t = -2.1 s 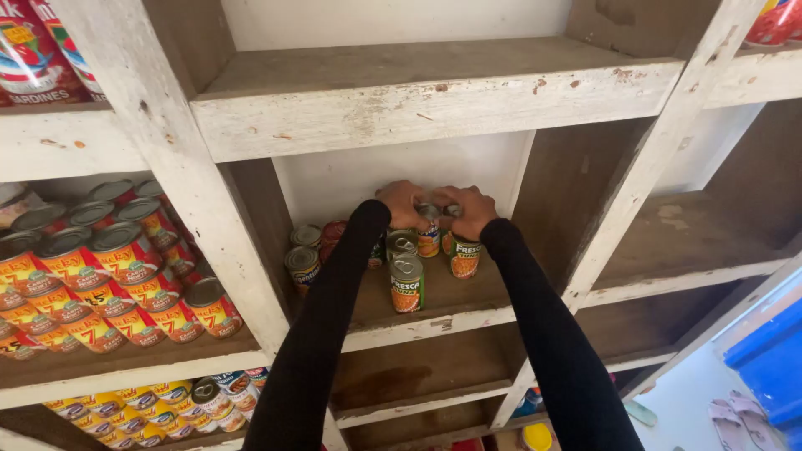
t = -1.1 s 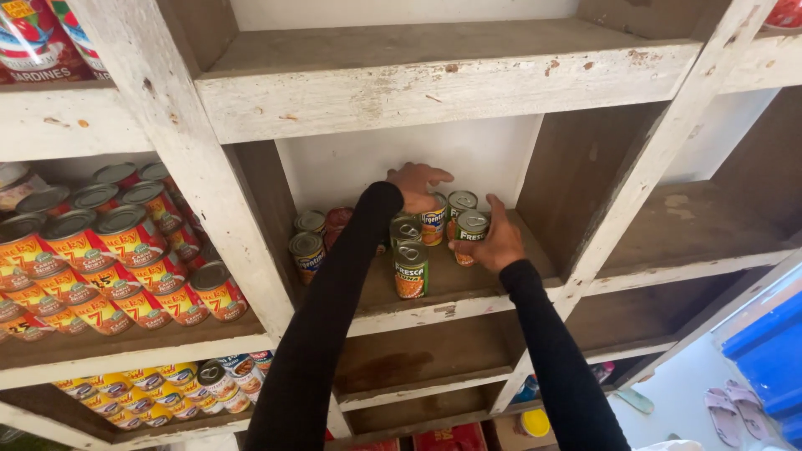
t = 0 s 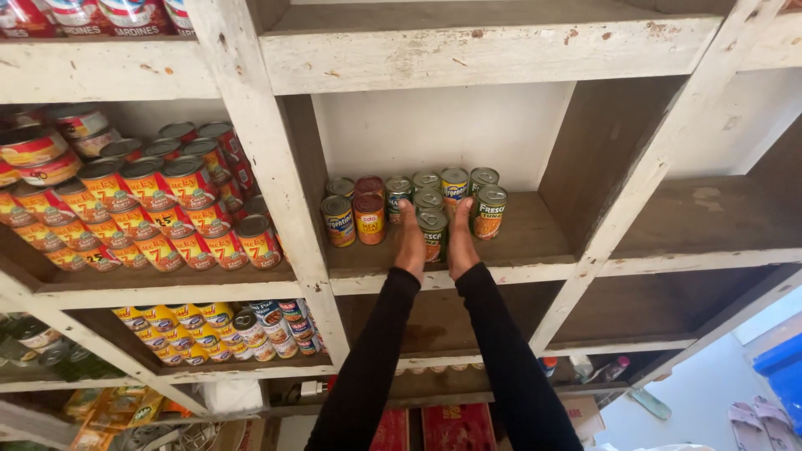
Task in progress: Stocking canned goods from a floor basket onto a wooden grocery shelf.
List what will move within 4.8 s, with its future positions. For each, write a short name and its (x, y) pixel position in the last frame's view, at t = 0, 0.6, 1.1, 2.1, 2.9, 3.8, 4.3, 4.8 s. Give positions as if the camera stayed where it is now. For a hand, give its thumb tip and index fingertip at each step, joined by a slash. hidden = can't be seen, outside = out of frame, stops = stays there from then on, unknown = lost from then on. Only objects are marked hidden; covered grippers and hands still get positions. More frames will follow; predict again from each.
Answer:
left hand: (398, 202)/(410, 204) (415, 204)/(420, 206) (476, 338)/(450, 302) outside outside outside outside outside
right hand: (470, 199)/(442, 190) (452, 203)/(443, 202) (466, 345)/(469, 306) outside outside outside outside outside

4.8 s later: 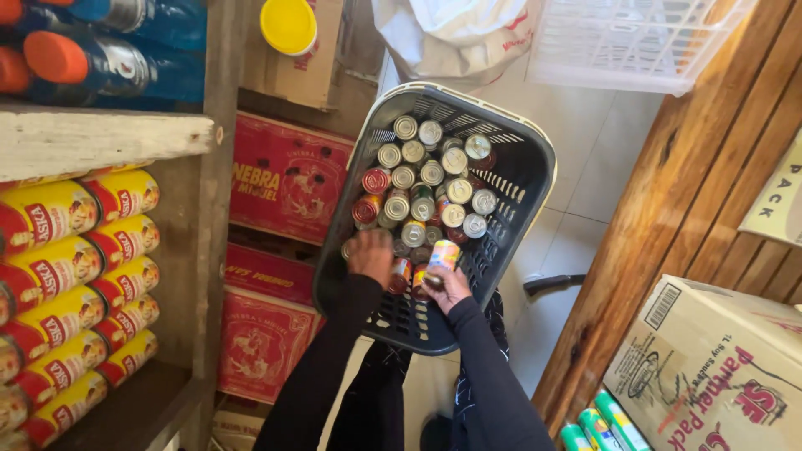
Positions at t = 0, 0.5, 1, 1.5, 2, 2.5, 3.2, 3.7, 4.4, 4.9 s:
green Mami can: hidden hidden hidden hidden hidden (447, 182) (362, 426) hidden hidden hidden
yellow Argentina can: (352, 248) (364, 235) (364, 235) (364, 235) (364, 235) hidden hidden hidden hidden hidden
left hand: (384, 253)/(381, 235) (442, 250)/(420, 244) (434, 272)/(427, 246) (429, 279)/(422, 247) (465, 176)/(452, 139) (424, 198)/(424, 158) (185, 415)/(346, 330) unknown
right hand: (429, 274)/(437, 260) (446, 273)/(454, 248) (460, 238)/(469, 219) (458, 243)/(466, 225) (464, 248)/(467, 228) (486, 173)/(456, 176) (474, 288)/(409, 266) unknown

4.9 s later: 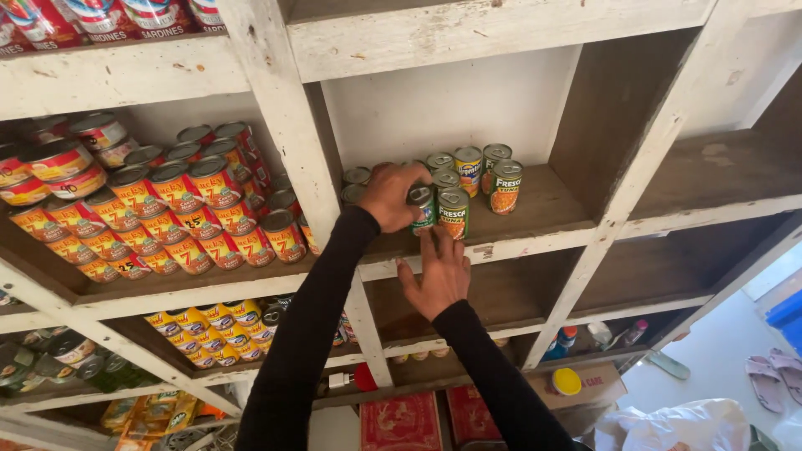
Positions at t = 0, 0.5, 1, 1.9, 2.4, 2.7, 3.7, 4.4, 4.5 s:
left hand: (419, 214)/(424, 182) (410, 203)/(418, 193) (406, 199)/(410, 196) (403, 194)/(413, 187) (407, 202)/(415, 186) (409, 196)/(416, 182) (465, 287)/(463, 286) outside outside
right hand: (402, 263)/(422, 228) (392, 258)/(416, 229) (388, 251)/(418, 222) (389, 252)/(411, 226) (421, 248)/(438, 225) (436, 227)/(480, 192) (477, 297)/(510, 280) outside outside

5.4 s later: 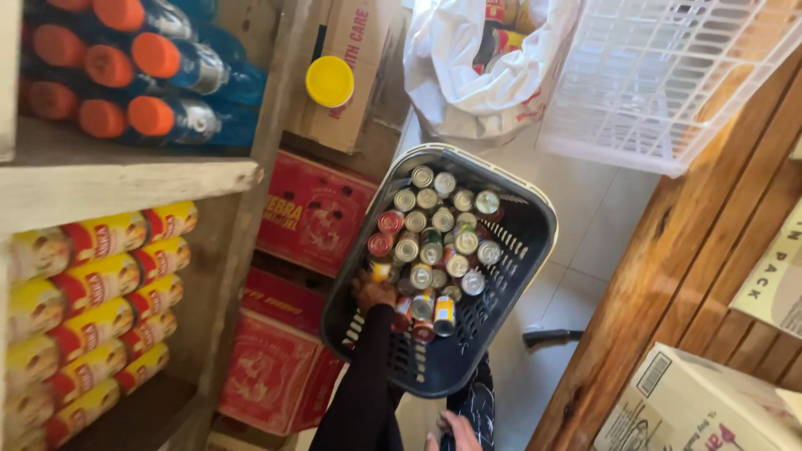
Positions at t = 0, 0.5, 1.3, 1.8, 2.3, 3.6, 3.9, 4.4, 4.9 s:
yellow Argentina can: (380, 269) (382, 284) outside hidden hidden hidden hidden hidden hidden
left hand: (384, 281)/(356, 265) (391, 296)/(368, 275) unknown
right hand: (431, 429)/(444, 409) (439, 404)/(449, 385) outside outside unknown

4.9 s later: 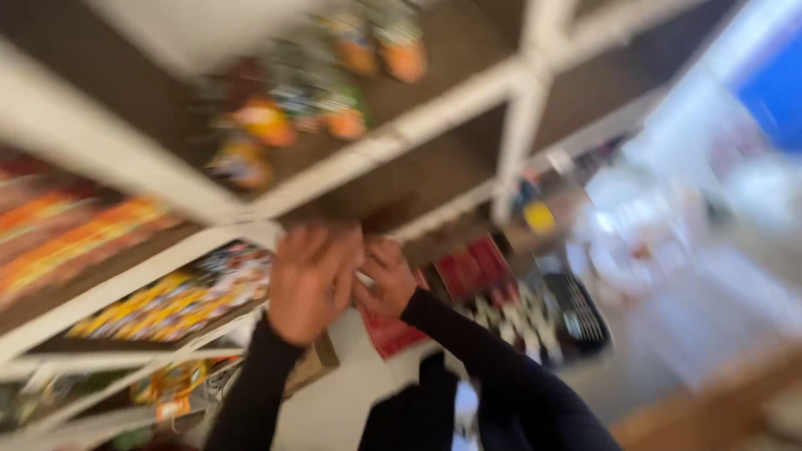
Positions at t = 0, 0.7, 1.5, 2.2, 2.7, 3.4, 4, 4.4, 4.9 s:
yellow Argentina can: hidden hidden (496, 337) (513, 339) (513, 330) (472, 266) (454, 249) (457, 249) (397, 68)
left hand: (352, 260)/(356, 230) (438, 363)/(438, 358) (488, 353)/(490, 345) (510, 345)/(508, 331) (520, 307)/(518, 310) (454, 272)/(451, 256) (433, 275)/(428, 270) (467, 277)/(448, 218) (390, 84)/(388, 18)
right hand: (357, 278)/(356, 252) (439, 424)/(474, 416) (473, 412)/(514, 418) (475, 414)/(515, 419) (531, 338)/(521, 327) (493, 248)/(481, 248) (483, 218)/(463, 225) (499, 209)/(470, 215) (451, 146)/(463, 112)

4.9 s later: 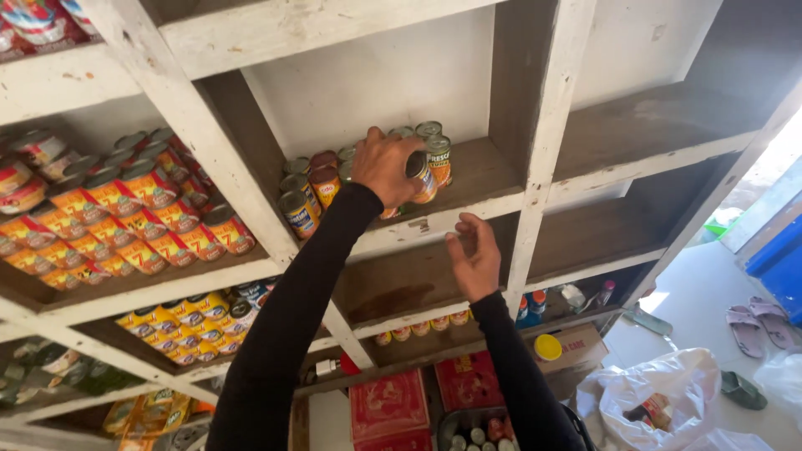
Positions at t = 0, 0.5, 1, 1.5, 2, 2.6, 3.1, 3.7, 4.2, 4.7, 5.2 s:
left hand: (415, 185)/(422, 148) (407, 169)/(409, 153) (401, 161)/(406, 157) (402, 164)/(406, 157) (396, 144)/(395, 148) (408, 165)/(412, 156) (388, 131)/(392, 128) (388, 128)/(393, 124) (365, 234)/(358, 217) (365, 240)/(360, 222) (365, 240)/(359, 223)
right hand: (451, 236)/(464, 216) (448, 183)/(461, 156) (436, 181)/(456, 169) (440, 186)/(457, 171) (441, 186)/(459, 172) (442, 186)/(460, 171) (442, 186)/(460, 172) (441, 185)/(455, 167) (442, 186)/(456, 166) (426, 171)/(418, 148) (416, 183)/(417, 167)

